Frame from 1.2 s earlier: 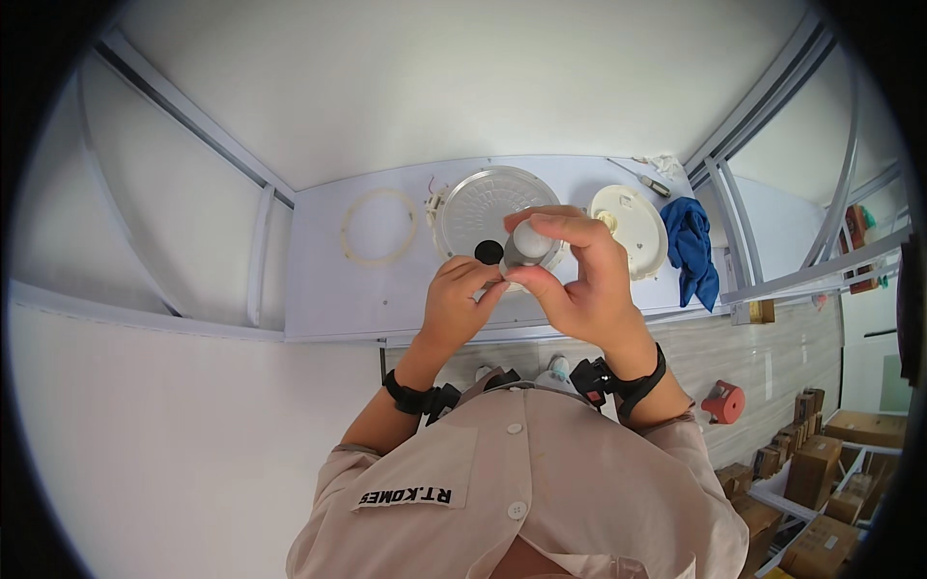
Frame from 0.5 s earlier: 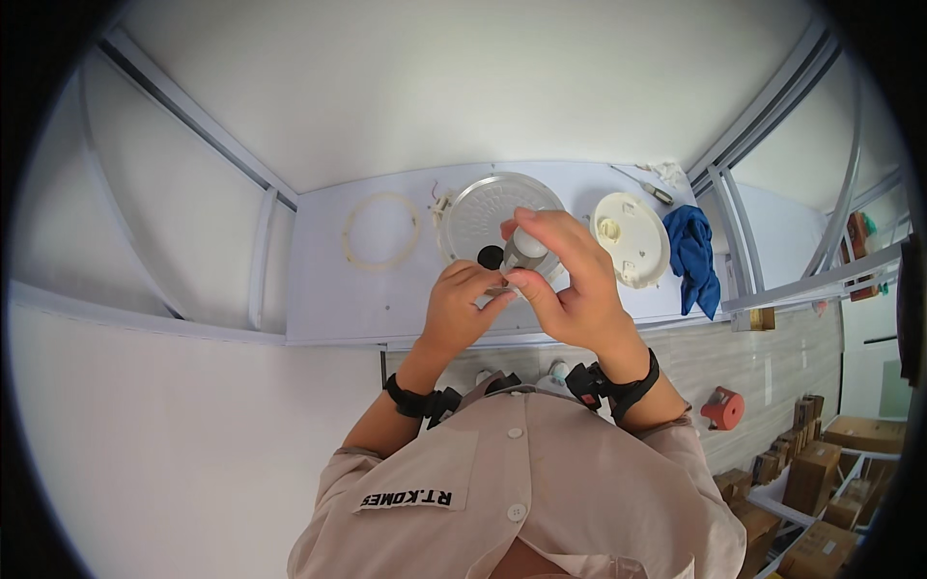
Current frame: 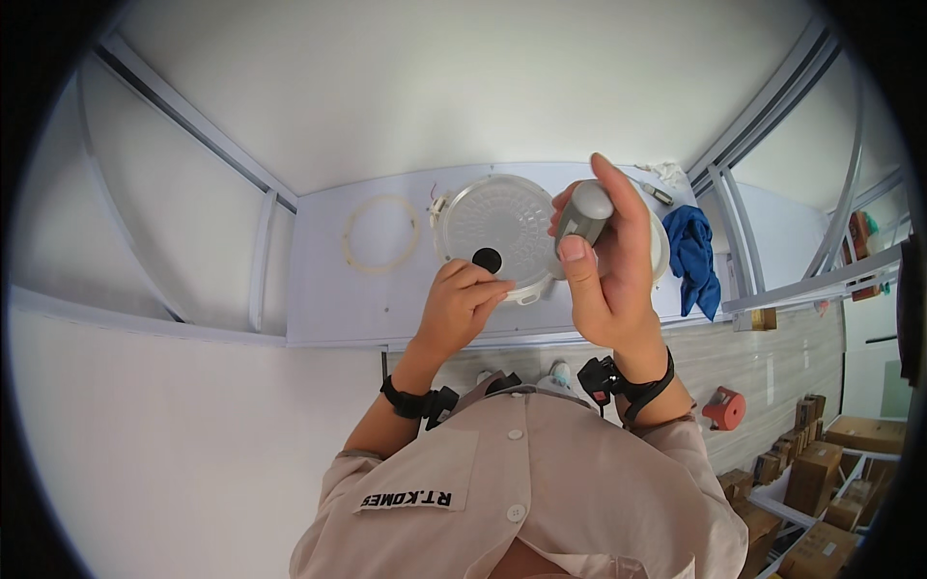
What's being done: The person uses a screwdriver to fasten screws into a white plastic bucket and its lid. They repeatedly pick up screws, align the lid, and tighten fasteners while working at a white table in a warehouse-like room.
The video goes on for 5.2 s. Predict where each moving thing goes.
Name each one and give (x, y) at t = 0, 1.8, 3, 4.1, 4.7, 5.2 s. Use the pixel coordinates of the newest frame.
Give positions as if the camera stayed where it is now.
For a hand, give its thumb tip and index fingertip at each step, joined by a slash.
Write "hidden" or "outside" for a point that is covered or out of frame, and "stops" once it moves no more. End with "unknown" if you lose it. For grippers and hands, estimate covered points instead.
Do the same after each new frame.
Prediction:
grey-handled screwdriver: (577, 224) (672, 302) (748, 273) (742, 248) (742, 255) (746, 257)
small metal screw: hidden hidden hidden (662, 237) (668, 254) (672, 259)
left hand: (504, 296)/(508, 285) (590, 292)/(594, 285) (623, 254)/(619, 256) (667, 248)/(659, 239) (674, 259)/(665, 253) (676, 264)/(670, 258)
right hand: (557, 246)/(576, 168) (672, 294)/(671, 278) (753, 266)/(754, 260) (767, 252)/(757, 238) (766, 254)/(756, 241) (764, 261)/(766, 222)

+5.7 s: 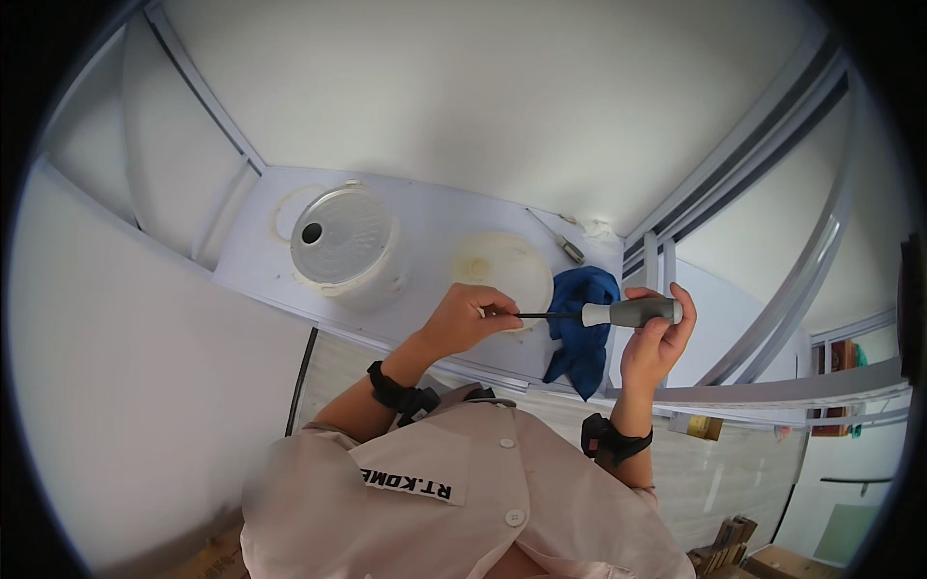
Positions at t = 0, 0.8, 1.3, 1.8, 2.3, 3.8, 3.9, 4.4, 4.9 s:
grey-handled screwdriver: (601, 314) (332, 244) (289, 247) (282, 249) (271, 237) (262, 233) (271, 237) (273, 242) (253, 235)
left hand: (516, 325)/(514, 315) (348, 284)/(345, 270) (339, 288)/(338, 272) (339, 288)/(339, 275) stops
right hand: (657, 320)/(670, 282) (331, 264)/(354, 183) (289, 264)/(287, 206) (284, 267)/(280, 206) (277, 252)/(268, 192) (261, 241)/(256, 192) (272, 252)/(266, 202) (271, 245)/(271, 200) (245, 248)/(247, 208)

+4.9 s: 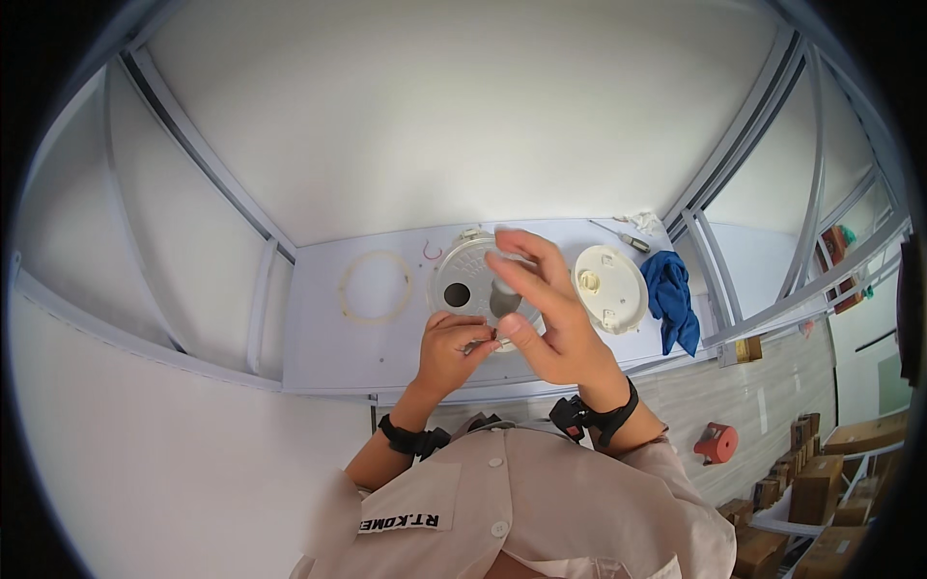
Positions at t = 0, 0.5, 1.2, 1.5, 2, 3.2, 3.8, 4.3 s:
grey-handled screwdriver: (504, 300) (494, 317) (497, 291) (500, 294) (497, 297) (539, 335) (542, 330) (545, 325)
left hand: (494, 345)/(487, 337) (493, 346)/(487, 338) (496, 346)/(490, 337) (496, 346)/(491, 337) (495, 345)/(490, 338) (479, 341)/(484, 333) (442, 318)/(450, 298) (457, 325)/(442, 288)
right hand: (484, 320)/(484, 271) (481, 333)/(475, 288) (485, 308)/(481, 253) (494, 305)/(489, 262) (497, 304)/(482, 261) (521, 340)/(526, 326) (523, 336)/(516, 307) (521, 341)/(523, 311)

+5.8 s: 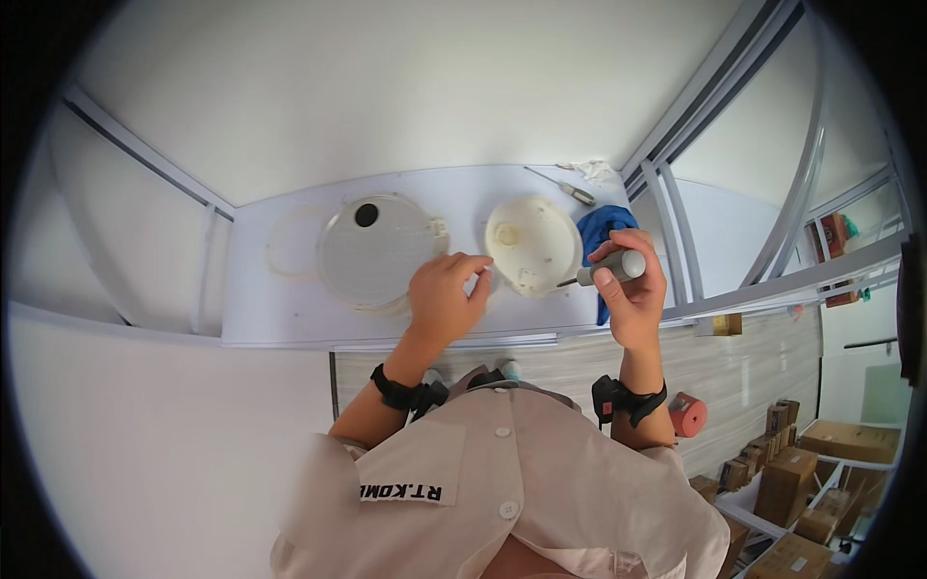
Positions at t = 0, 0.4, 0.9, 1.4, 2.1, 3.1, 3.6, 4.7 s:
grey-handled screwdriver: (605, 271) (657, 291) (672, 295) (655, 268) (546, 253) (399, 285) (402, 288) (403, 294)
small metal screw: hidden hidden hidden hidden (465, 285) (372, 296) (376, 297) (379, 303)
left hand: (483, 277)/(485, 266) (541, 268)/(540, 257) (538, 260)/(535, 260) (565, 268)/(564, 265) (459, 292)/(458, 283) (365, 304)/(369, 281) (363, 307)/(368, 303) (371, 305)/(369, 302)
right hand: (591, 274)/(608, 235) (651, 306)/(666, 262) (664, 313)/(677, 272) (652, 285)/(665, 239) (561, 262)/(567, 206) (399, 305)/(419, 242) (400, 308)/(425, 244) (402, 314)/(425, 249)

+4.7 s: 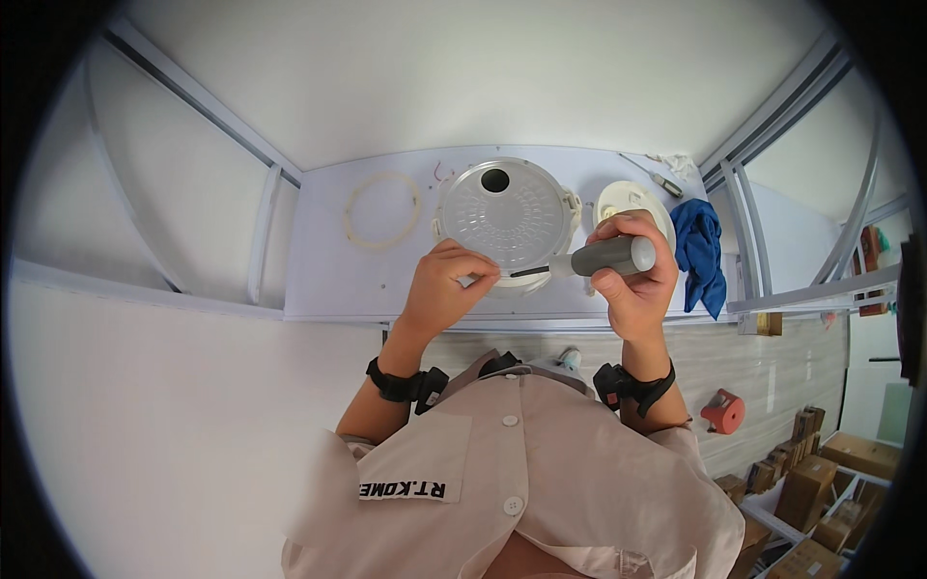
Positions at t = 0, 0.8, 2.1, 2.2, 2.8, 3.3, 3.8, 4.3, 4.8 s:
grey-handled screwdriver: (585, 262) (584, 261) (573, 263) (573, 263) (563, 255) (539, 245) (528, 241) (520, 229) (514, 236)
left hand: (494, 277)/(494, 273) (494, 275)/(506, 254) (494, 275)/(505, 250) (494, 275)/(504, 249) (494, 277)/(503, 249) (494, 277)/(502, 251) (496, 279)/(501, 256) stops
right hand: (584, 283)/(610, 219) (584, 283)/(609, 216) (569, 291)/(598, 223) (567, 291)/(596, 222) (551, 282)/(588, 187) (534, 269)/(539, 177) (513, 273)/(522, 188) (508, 249)/(507, 188) (500, 267)/(502, 197)

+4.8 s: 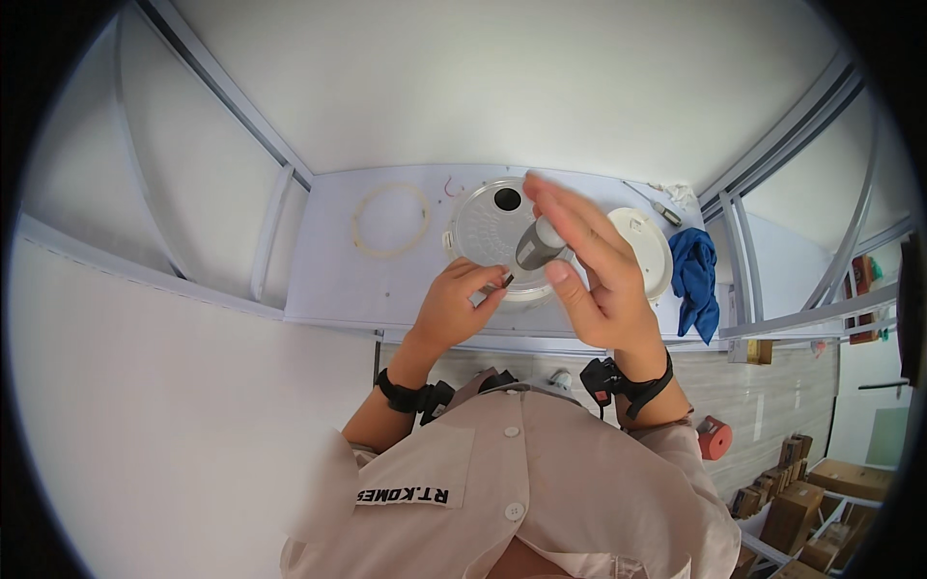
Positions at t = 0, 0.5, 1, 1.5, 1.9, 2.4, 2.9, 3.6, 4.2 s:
grey-handled screwdriver: (535, 249) (530, 252) (542, 251) (541, 254) (536, 251) (541, 251) (529, 253) (529, 254) (512, 252)
right hand: (518, 278)/(527, 212) (525, 271)/(528, 208) (522, 271)/(535, 206) (525, 268)/(532, 208) (527, 265)/(526, 215) (525, 265)/(535, 215) (522, 268)/(521, 223) (517, 272)/(518, 223) (504, 268)/(501, 222)

